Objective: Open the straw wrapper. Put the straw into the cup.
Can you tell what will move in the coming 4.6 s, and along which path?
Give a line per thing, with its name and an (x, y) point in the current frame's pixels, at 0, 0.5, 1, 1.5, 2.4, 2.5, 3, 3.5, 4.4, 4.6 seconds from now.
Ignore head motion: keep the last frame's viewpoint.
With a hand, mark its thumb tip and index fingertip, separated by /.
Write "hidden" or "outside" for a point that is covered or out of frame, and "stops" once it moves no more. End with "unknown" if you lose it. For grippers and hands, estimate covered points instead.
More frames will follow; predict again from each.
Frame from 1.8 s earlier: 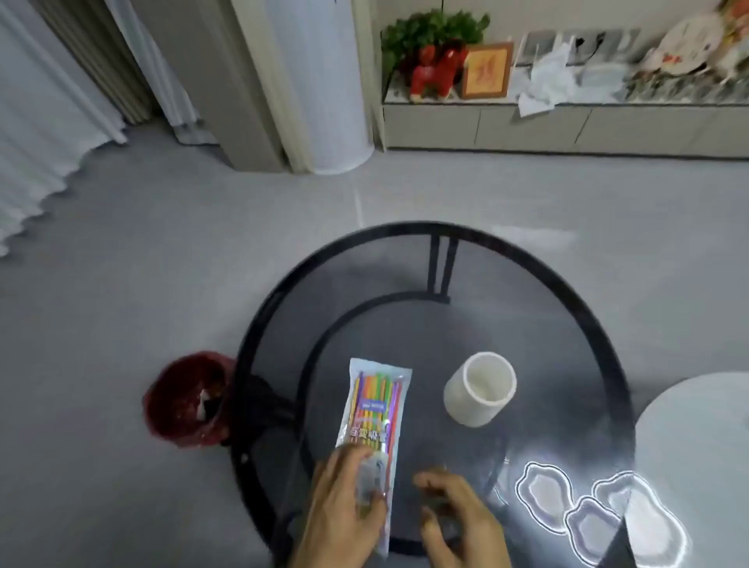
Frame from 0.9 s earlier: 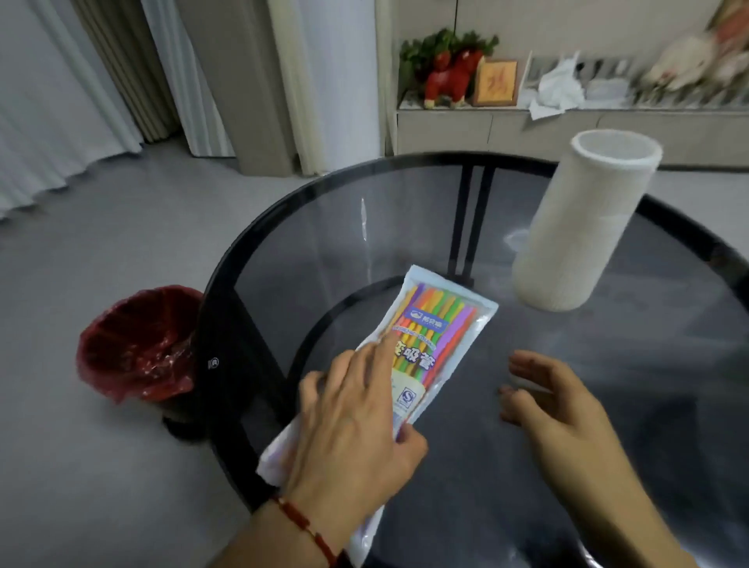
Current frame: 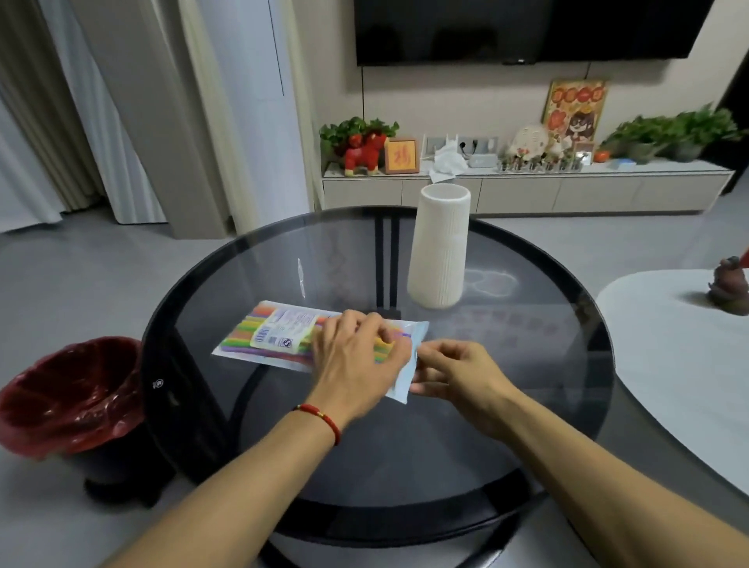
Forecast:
plastic packet of colorful straws: (322, 343) (309, 338) (311, 342) (312, 344) (308, 354) (305, 348) (304, 352) (284, 353) (265, 365) (252, 372)
bunch of blue, purple, red and yellow straws: hidden hidden hidden hidden hidden hidden hidden (422, 339) (440, 325) (473, 317)
left hand: (402, 339)/(388, 342) (402, 341)/(372, 350) (405, 348)/(386, 359) (397, 361)/(382, 353) (380, 435)/(386, 323) (373, 403)/(380, 319) (385, 388)/(380, 328) (363, 379)/(367, 319) (389, 351)/(385, 338) (382, 356)/(375, 344)
right hand: (416, 347)/(407, 360) (398, 344)/(398, 347) (397, 351)/(391, 356) (401, 368)/(398, 377) (401, 352)/(414, 351) (404, 342)/(414, 345) (386, 365)/(376, 363) (455, 329)/(448, 332) (441, 299)/(424, 316) (482, 297)/(479, 307)

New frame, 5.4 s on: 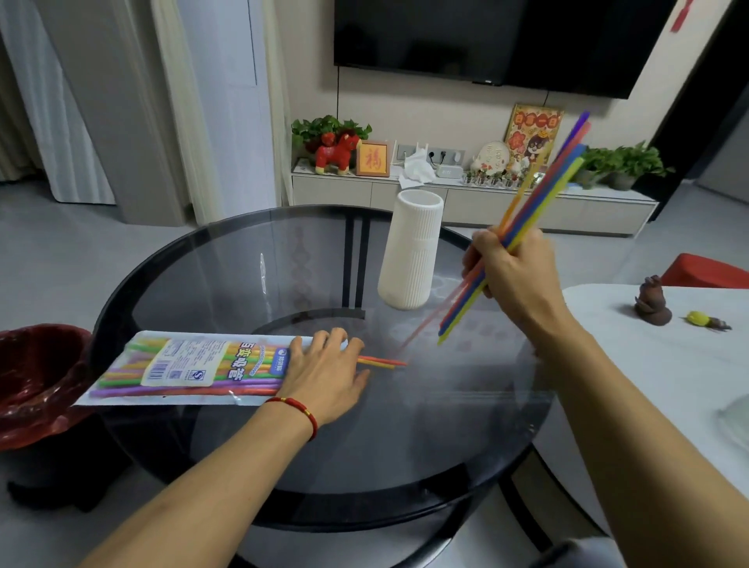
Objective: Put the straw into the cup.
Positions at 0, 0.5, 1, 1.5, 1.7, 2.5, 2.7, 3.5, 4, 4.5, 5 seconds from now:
bunch of blue, purple, red and yellow straws: (513, 232) (445, 288) (467, 297) (525, 174) (534, 132) (425, 186) stops
bunch of yellow, orange and pink straws: hidden hidden hidden hidden hidden hidden hidden (363, 360) (369, 364) (375, 357) (402, 336)
left hand: (367, 368)/(360, 345) (362, 368)/(357, 350) (363, 366)/(358, 350) (361, 365)/(354, 350) (361, 366)/(356, 350) (367, 370)/(350, 323) (350, 416)/(331, 318) (349, 391)/(339, 305) (354, 391)/(346, 313) (366, 372)/(356, 345) (342, 353)/(335, 350)
right hand: (484, 233)/(467, 262) (425, 291)/(432, 315) (445, 293)/(441, 319) (479, 177)/(461, 203) (494, 131)/(475, 155) (444, 206)/(443, 212) (385, 364)/(384, 343) (346, 364)/(344, 350) (348, 373)/(344, 353) (393, 357)/(385, 350) (458, 325)/(433, 322)

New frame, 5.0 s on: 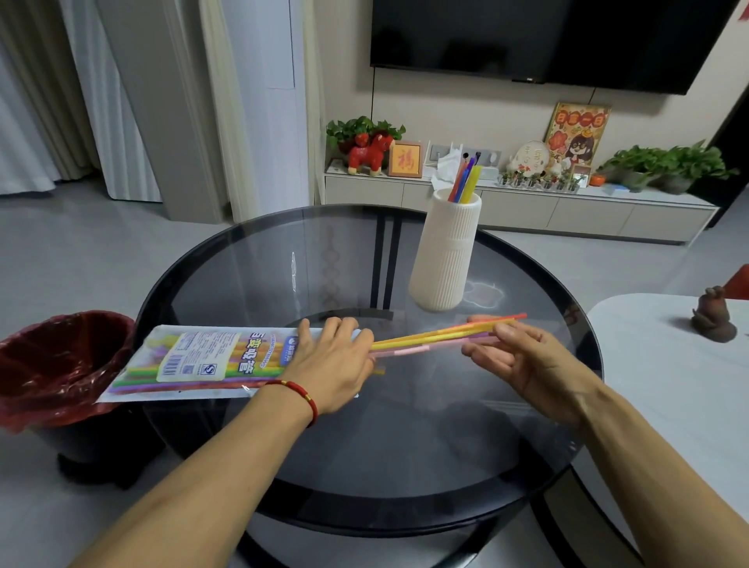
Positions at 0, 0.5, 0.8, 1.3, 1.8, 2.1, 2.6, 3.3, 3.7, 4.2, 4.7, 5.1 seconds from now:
plastic packet of colorful straws: (240, 363) (250, 366) (243, 366) (236, 370) (232, 370) (230, 370) (234, 371) (236, 372) (235, 371) (236, 372) (246, 360) (265, 355)
bunch of yellow, orange and pink straws: (433, 338) (448, 344) (474, 325) (553, 306) (516, 263) (496, 286) (516, 280) (507, 95) (459, 171) (460, 182) stops
left hand: (370, 353)/(363, 350) (385, 358)/(379, 349) (384, 356)/(371, 348) (379, 366)/(369, 359) (376, 372)/(374, 355) (374, 373)/(374, 355) (378, 372)/(377, 352) (377, 368)/(379, 346) (378, 369)/(380, 350) (388, 376)/(381, 350) (360, 417)/(361, 313) (360, 400)/(374, 307)
right hand: (494, 330)/(466, 326) (402, 334)/(392, 347) (446, 312)/(457, 329) (473, 318)/(463, 334) (469, 317)/(477, 331) (452, 341)/(454, 351) (455, 329)/(454, 340) (451, 174)/(469, 183) (446, 157)/(462, 171) (513, 130)/(497, 124) (387, 385)/(390, 344) (369, 367)/(374, 339)

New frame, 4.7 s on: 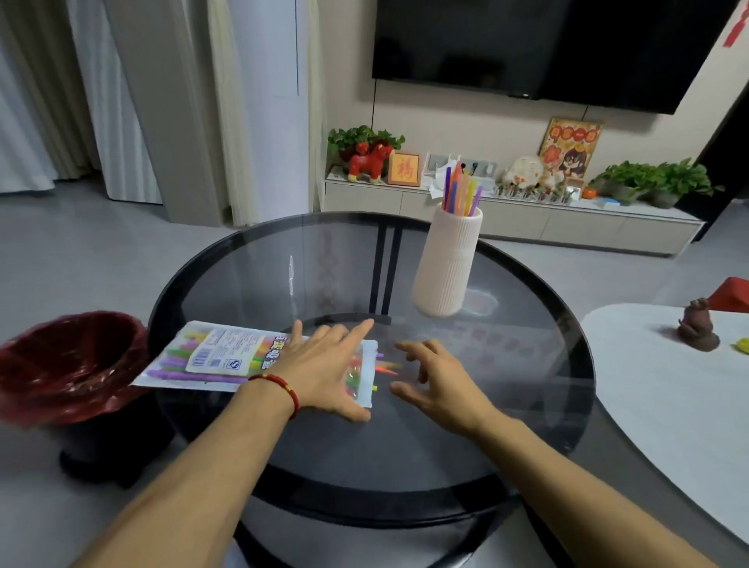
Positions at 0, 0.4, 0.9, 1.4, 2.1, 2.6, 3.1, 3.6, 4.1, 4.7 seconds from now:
plastic packet of colorful straws: (260, 361) (278, 356) (281, 360) (275, 363) (262, 361) (263, 364) (251, 371) (244, 375) stops
bunch of green, pink, orange and yellow straws: hidden hidden (408, 361) (409, 367) (408, 367) (449, 349) (478, 335) (524, 322) (553, 211) (503, 294)
left hand: (368, 417)/(369, 318) (368, 400)/(382, 312) (372, 398)/(387, 319) (368, 402)/(389, 335) (384, 379)/(387, 359) (391, 358)/(381, 351) (387, 359)/(377, 355) (402, 376)/(386, 355) (396, 380)/(388, 357) (396, 381)/(388, 358)
right hand: (392, 387)/(395, 348) (377, 369)/(381, 342) (410, 361)/(411, 376) (416, 373)/(414, 350) (433, 364)/(423, 359) (465, 340)/(432, 342) (453, 328)/(453, 333) (467, 326)/(461, 339) (512, 267)/(523, 278) (458, 333)/(463, 345)

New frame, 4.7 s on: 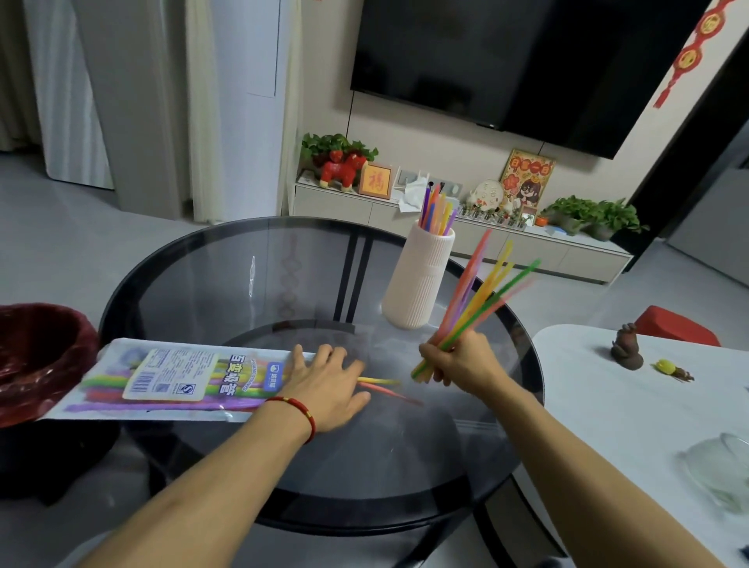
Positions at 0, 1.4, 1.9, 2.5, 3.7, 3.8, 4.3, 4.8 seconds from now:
plastic packet of colorful straws: (205, 382) (208, 383) (209, 382) (212, 378) (246, 376) (246, 375) (253, 377) (229, 379)
bunch of green, pink, orange and yellow straws: (470, 310) (455, 187) (440, 212) stops
bunch of yellow, light blue and pink straws: hidden hidden hidden hidden (377, 377) (381, 380) (377, 384) (397, 383)
left hand: (366, 389)/(358, 366) (368, 385)/(363, 364) (370, 383)/(364, 363) (339, 433)/(339, 330) (347, 416)/(360, 328) (346, 415)/(357, 327) (357, 419)/(362, 328) (361, 406)/(362, 360)
right hand: (427, 345)/(431, 357) (428, 209)/(442, 216) (443, 173)/(446, 148) (399, 346)/(393, 331) (382, 376)/(372, 370) (394, 388)/(379, 371) (370, 384)/(360, 380) (441, 383)/(431, 390)

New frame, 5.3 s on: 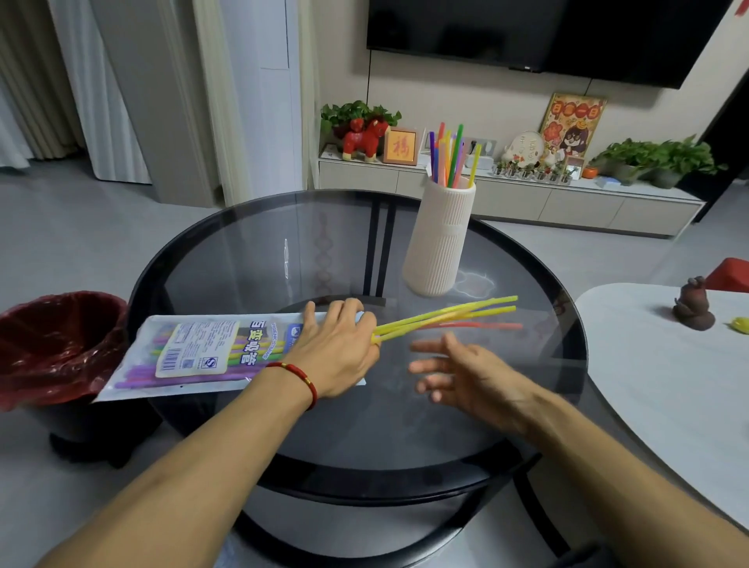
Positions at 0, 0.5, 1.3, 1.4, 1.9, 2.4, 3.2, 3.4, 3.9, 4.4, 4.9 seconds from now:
bunch of yellow, light blue and pink straws: (433, 320) (454, 311) (565, 276) (567, 268) (507, 252) (518, 240) (473, 131) (466, 138) (455, 155) hidden hidden
single green straw: (411, 345) (411, 345) (411, 345) (411, 345) (411, 345) (411, 345) (411, 345) (411, 345) (411, 345) (411, 345) (396, 367)
left hand: (375, 340)/(365, 335) (375, 343)/(359, 335) (382, 351)/(369, 347) (384, 348)/(372, 345) (381, 362)/(373, 348) (386, 360)/(378, 349) (389, 356)/(383, 341) (388, 357)/(384, 343) (390, 357)/(385, 345) (373, 409)/(369, 307) (366, 402)/(359, 299)
right hand: (436, 332)/(408, 348) (427, 312)/(424, 320) (504, 287)/(493, 303) (505, 278)/(493, 295) (470, 288)/(472, 299) (468, 276)/(465, 292) (452, 153)/(463, 164) (452, 124)/(464, 137) (453, 90)/(480, 41) (458, 145)/(450, 132) (432, 361)/(437, 356)

